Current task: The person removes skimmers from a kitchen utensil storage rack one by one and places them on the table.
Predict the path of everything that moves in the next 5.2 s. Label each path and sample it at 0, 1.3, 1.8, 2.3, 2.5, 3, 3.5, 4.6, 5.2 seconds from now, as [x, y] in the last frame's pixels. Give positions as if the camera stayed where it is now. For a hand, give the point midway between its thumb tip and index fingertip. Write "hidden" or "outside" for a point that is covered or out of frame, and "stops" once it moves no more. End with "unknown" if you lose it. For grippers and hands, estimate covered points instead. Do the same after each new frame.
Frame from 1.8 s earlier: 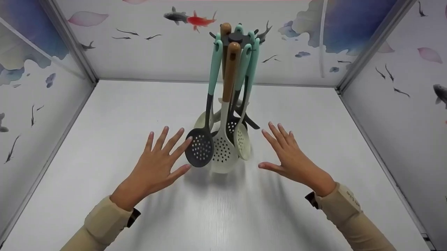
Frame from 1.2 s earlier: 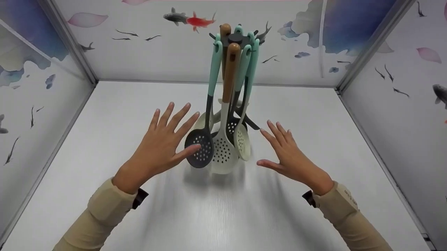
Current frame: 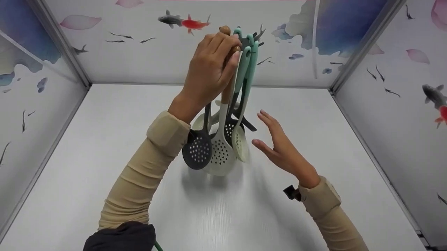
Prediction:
cream skimmer with teal handle: [244, 107] [248, 110] [256, 108] [268, 114] [268, 118] [267, 130] [266, 136] [259, 141] [259, 145]
right hand: [259, 129] [247, 122] [254, 122] [268, 122] [268, 125] [270, 133] [267, 142] [262, 141] [261, 114]

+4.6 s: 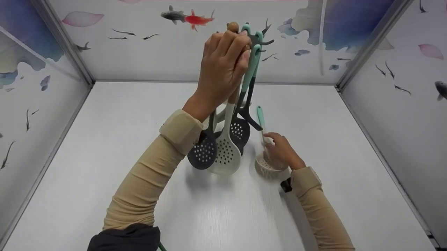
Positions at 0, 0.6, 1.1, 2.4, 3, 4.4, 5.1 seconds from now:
black skimmer with teal handle: [241, 100] [241, 100] [241, 100] [251, 108] [256, 108] [269, 112] [290, 115]
right hand: [268, 140] [267, 112] [250, 105] [251, 110] [256, 109] [269, 115] [290, 114]

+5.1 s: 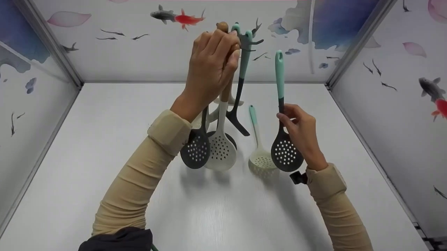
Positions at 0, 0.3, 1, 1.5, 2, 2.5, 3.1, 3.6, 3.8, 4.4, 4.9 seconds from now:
black skimmer with teal handle: [281, 113] [288, 116] [289, 125] [288, 131] [284, 135] [282, 137] stops
white skimmer with wooden handle: [223, 111] [223, 111] [223, 111] [223, 111] [223, 111] [223, 111] [223, 111] [222, 114] [226, 115] [229, 116] [242, 116]
right hand: [281, 112] [288, 113] [289, 122] [290, 129] [284, 140] [281, 139] [257, 104] [228, 114] [228, 115] [230, 116] [244, 117]

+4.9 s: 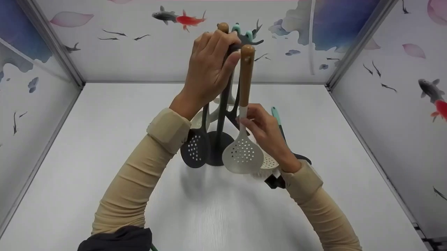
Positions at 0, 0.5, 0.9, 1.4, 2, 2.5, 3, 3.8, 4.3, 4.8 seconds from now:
white skimmer with wooden handle: [243, 113] [280, 107] [303, 107] [322, 112] [320, 124] [315, 130] [312, 132] [306, 135] [307, 133] [310, 128]
left hand: [244, 51] [242, 52] [241, 51] [242, 51] [241, 52] [241, 52] [241, 51] [241, 51] [241, 50] [235, 50]
right hand: [245, 116] [279, 108] [303, 104] [324, 113] [321, 124] [314, 132] unknown

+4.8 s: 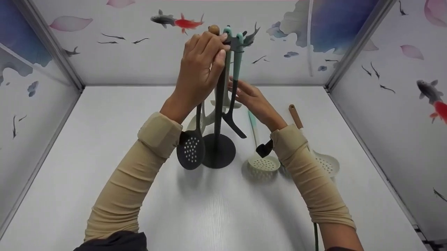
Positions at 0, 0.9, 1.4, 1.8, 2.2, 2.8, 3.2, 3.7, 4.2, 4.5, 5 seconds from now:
cream skimmer with teal handle: [227, 84] [226, 77] [243, 73] [268, 82] [296, 96] [336, 118] [341, 131] [336, 134] [327, 139] [328, 140] [331, 140]
right hand: [237, 86] [230, 83] [247, 80] [272, 87] [298, 96] [335, 118] [341, 134] [332, 138] [322, 147] [321, 145] [310, 107]

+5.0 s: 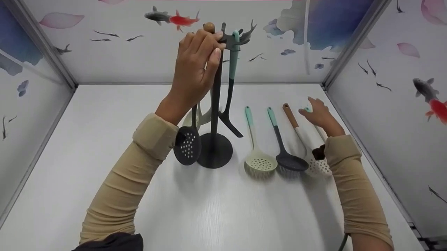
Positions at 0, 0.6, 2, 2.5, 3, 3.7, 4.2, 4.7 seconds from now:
black skimmer with teal handle: [194, 109] [194, 109] [194, 109] [207, 104] [196, 101] [168, 122] [170, 128] [171, 136]
left hand: [224, 53] [225, 51] [206, 97] [207, 102] [196, 98] [171, 114] [177, 124] [177, 139]
right hand: [307, 105] [242, 48] [229, 50] stops

